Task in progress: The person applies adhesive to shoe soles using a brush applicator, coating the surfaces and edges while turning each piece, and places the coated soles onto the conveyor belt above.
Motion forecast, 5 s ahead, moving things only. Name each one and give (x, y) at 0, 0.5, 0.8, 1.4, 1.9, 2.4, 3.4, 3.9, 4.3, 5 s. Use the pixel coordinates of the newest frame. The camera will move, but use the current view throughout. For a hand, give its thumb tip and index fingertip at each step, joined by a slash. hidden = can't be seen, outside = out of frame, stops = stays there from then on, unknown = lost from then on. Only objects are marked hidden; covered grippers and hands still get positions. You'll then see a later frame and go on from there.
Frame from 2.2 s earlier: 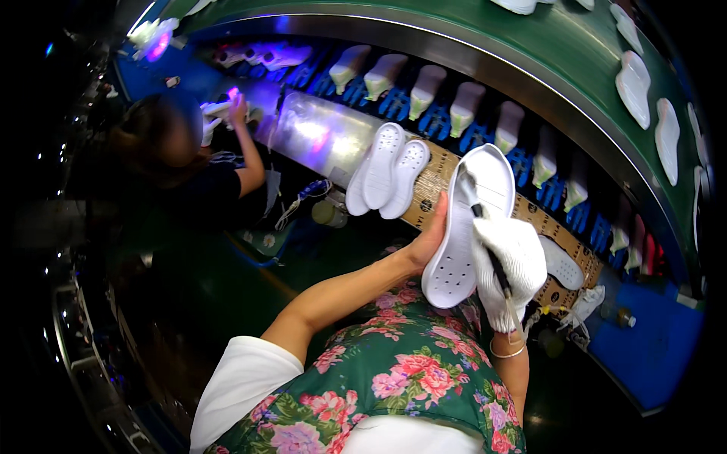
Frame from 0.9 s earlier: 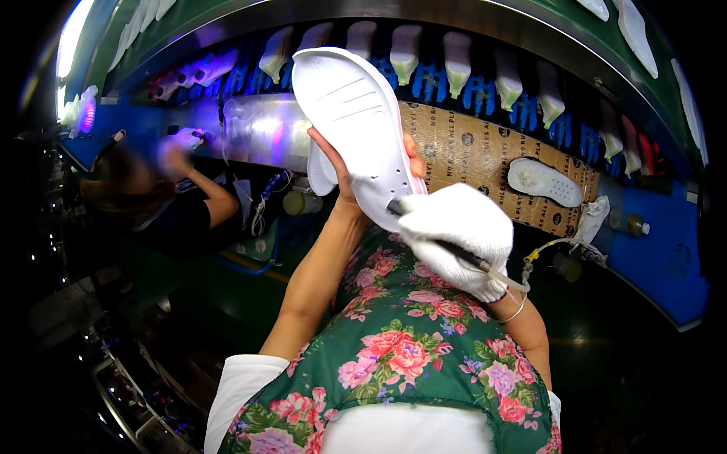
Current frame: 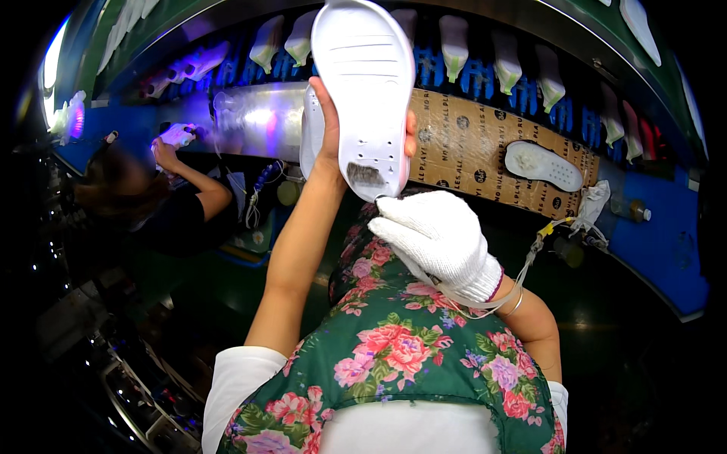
adhesive brush applicator: (386, 205) (389, 215) (397, 208) (415, 198) (412, 205) (467, 173) (455, 182) (442, 144) (448, 149) (445, 157)
white shoe sole: (367, 100) (430, 130) (441, 145) (433, 154) (434, 141) (434, 129) (422, 141) (416, 143) (431, 138) (433, 127)
left hand: (292, 87)/(398, 78) (403, 76)/(454, 126) (450, 97)/(454, 135) (473, 131)/(447, 137) (477, 110)/(453, 115) (439, 79)/(456, 116) (360, 138)/(431, 113) (370, 136)/(444, 120) (388, 140)/(454, 130) (382, 128)/(469, 128)
right hand: (396, 237)/(384, 223) (402, 248)/(386, 234) (413, 240)/(395, 227) (423, 228)/(410, 214) (420, 227)/(410, 212) (474, 182)/(474, 163) (451, 197)/(453, 178) (446, 182)/(442, 145) (449, 170)/(451, 142) (443, 187)/(441, 161)

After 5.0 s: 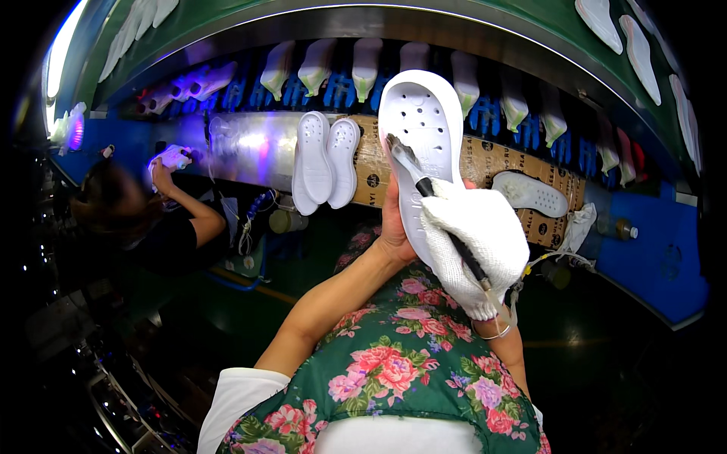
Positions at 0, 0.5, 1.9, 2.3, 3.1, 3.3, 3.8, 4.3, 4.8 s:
adhesive brush applicator: (434, 199) (451, 184) (422, 218) (408, 245) (404, 261) (427, 240) (467, 211) (511, 249) (489, 233)
white shoe sole: (424, 165) (425, 167) (398, 127) (409, 132) (482, 158) (483, 150) (447, 145) (459, 140) outside
left hand: (374, 166)/(458, 165) (384, 168)/(445, 161) (341, 137)/(428, 137) (342, 127)/(433, 119) (391, 103)/(477, 133) (381, 101)/(473, 128) (387, 116)/(451, 129) (380, 118)/(466, 126) outside/(538, 9)
right hand: (432, 226)/(430, 203) (448, 204)/(454, 186) (422, 240)/(418, 228) (417, 265)/(409, 254) (416, 283)/(406, 274) (428, 267)/(429, 255) (467, 222)/(472, 208) (511, 263)/(518, 241) (494, 237)/(499, 225)

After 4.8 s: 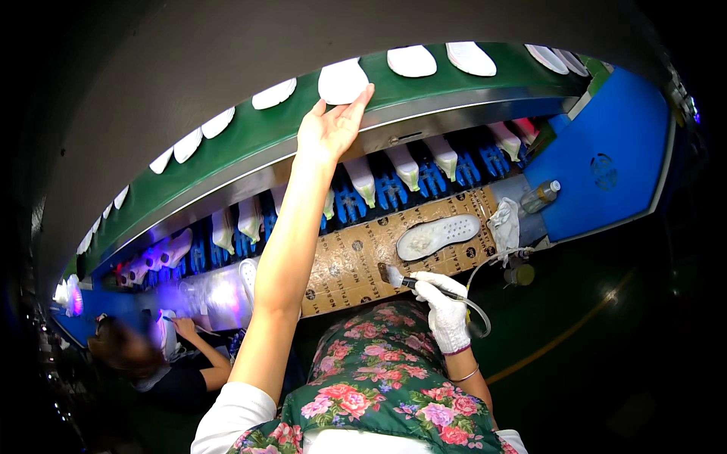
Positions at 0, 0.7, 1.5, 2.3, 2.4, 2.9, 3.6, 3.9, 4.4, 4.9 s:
adhesive brush applicator: (413, 284) (405, 284) (407, 284) (393, 271) (392, 270) (346, 283) (298, 301) (309, 309) (306, 323) (311, 306)
white shoe sole: (274, 93) (274, 93) (274, 93) (237, 108) (225, 117) (240, 333) (295, 322) (312, 314) (294, 314) (279, 303)
left hand: (320, 97)/(361, 90) (323, 53)/(341, 45) (314, 59)/(331, 53) (245, 138)/(238, 132) (239, 147)/(231, 139) (234, 280)/(234, 265) (272, 310)/(327, 282) (285, 306)/(333, 276) (271, 311)/(312, 273) (252, 298)/(310, 264)
right hand: (419, 285)/(418, 273) (411, 286)/(411, 276) (411, 286)/(411, 276) (405, 270)/(402, 259) (406, 268)/(403, 256) (355, 289)/(347, 275) (309, 306)/(298, 295) (317, 319)/(298, 315) (321, 333)/(306, 325) (325, 324)/(309, 316)

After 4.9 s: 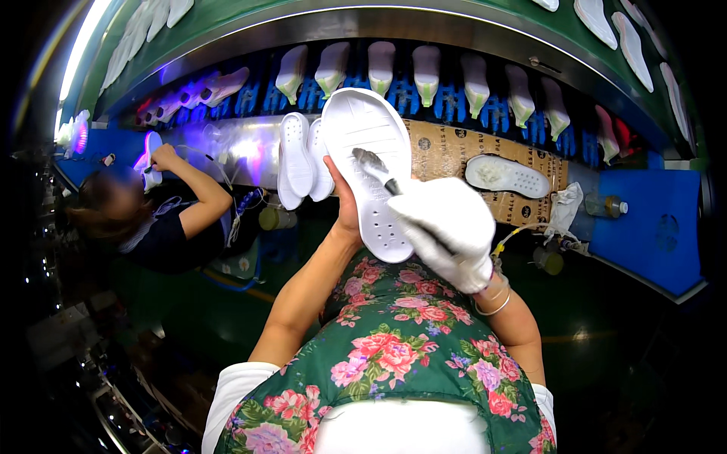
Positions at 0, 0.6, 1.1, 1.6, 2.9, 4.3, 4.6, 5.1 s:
adhesive brush applicator: (400, 193) (383, 205) (379, 205) (362, 213) (404, 199) (446, 164) (424, 179) (413, 176)
white shoe sole: (371, 175) (350, 136) (358, 125) (391, 132) (414, 162) (426, 168) (417, 164) (390, 146)
left hand: (311, 157)/(398, 143) (295, 128)/(390, 139) (299, 111)/(389, 110) (340, 91)/(415, 115) (440, 123)/(428, 143) (414, 148)/(440, 155) (410, 172)/(428, 170) (340, 148)/(409, 129)
right hand: (404, 219)/(397, 204) (389, 226)/(379, 211) (389, 231)/(373, 216) (379, 238)/(364, 224) (411, 220)/(402, 204) (452, 175)/(454, 158) (430, 189)/(428, 175) (415, 195)/(417, 178)

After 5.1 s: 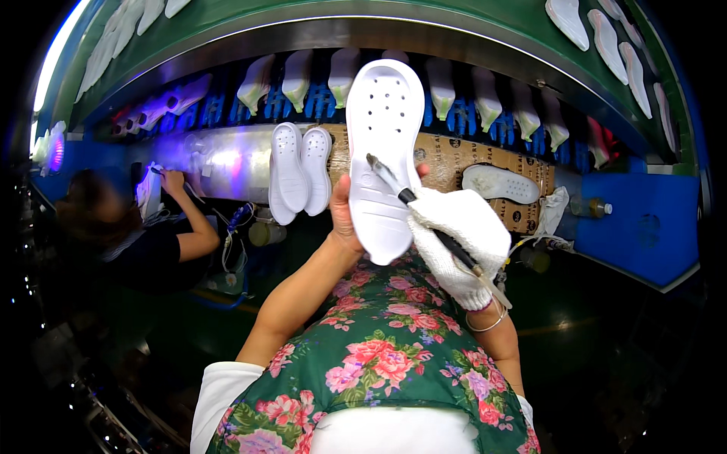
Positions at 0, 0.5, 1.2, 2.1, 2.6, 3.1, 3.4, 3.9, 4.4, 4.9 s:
adhesive brush applicator: (415, 204) (408, 161) (408, 178) (416, 229) (386, 238) (402, 240) (389, 247) (404, 231) (480, 170) (504, 239)
white shoe sole: (383, 161) (391, 171) (395, 154) (371, 133) (394, 129) (444, 148) (446, 155) (436, 149) (427, 171) (517, 59)
left hand: (335, 170)/(404, 145) (353, 180)/(415, 160) (345, 163)/(422, 152) (317, 141)/(410, 136) (324, 130)/(409, 121) (346, 134)/(428, 138) (366, 121)/(436, 132) (352, 123)/(430, 128) (377, 149)/(433, 158) (413, 23)/(506, 49)
right hand: (416, 222)/(420, 208) (407, 199)/(400, 174) (404, 204)/(406, 186) (401, 234)/(400, 216) (390, 255)/(383, 245) (408, 257)/(407, 244) (395, 267)/(389, 258) (407, 249)/(408, 232) (472, 179)/(478, 166) (508, 245)/(514, 234)

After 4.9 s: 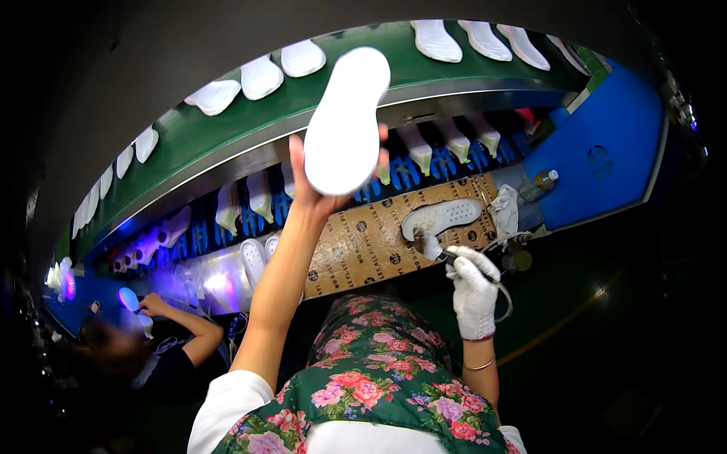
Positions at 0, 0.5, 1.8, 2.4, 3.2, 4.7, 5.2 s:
adhesive brush applicator: (451, 259) (426, 266) (409, 269) (396, 243) (325, 271) (300, 287) (296, 315)
white shoe sole: (346, 120) (374, 47) stops
white shoe sole: (302, 58) (302, 58) (299, 59) (225, 191) (315, 291) (278, 269) (261, 257)
left hand: (278, 136)/(361, 109) (375, 78)/(384, 78) (308, 70)/(299, 63) (170, 229)/(163, 218) (280, 283)/(344, 276) (241, 275)/(300, 245) (227, 263)/(278, 244)
right hand: (457, 262)/(458, 249) (432, 266)/(433, 257) (415, 269)/(415, 259) (410, 247)/(400, 230) (334, 281)/(328, 263) (316, 304)/(296, 295) (310, 329)/(293, 322)

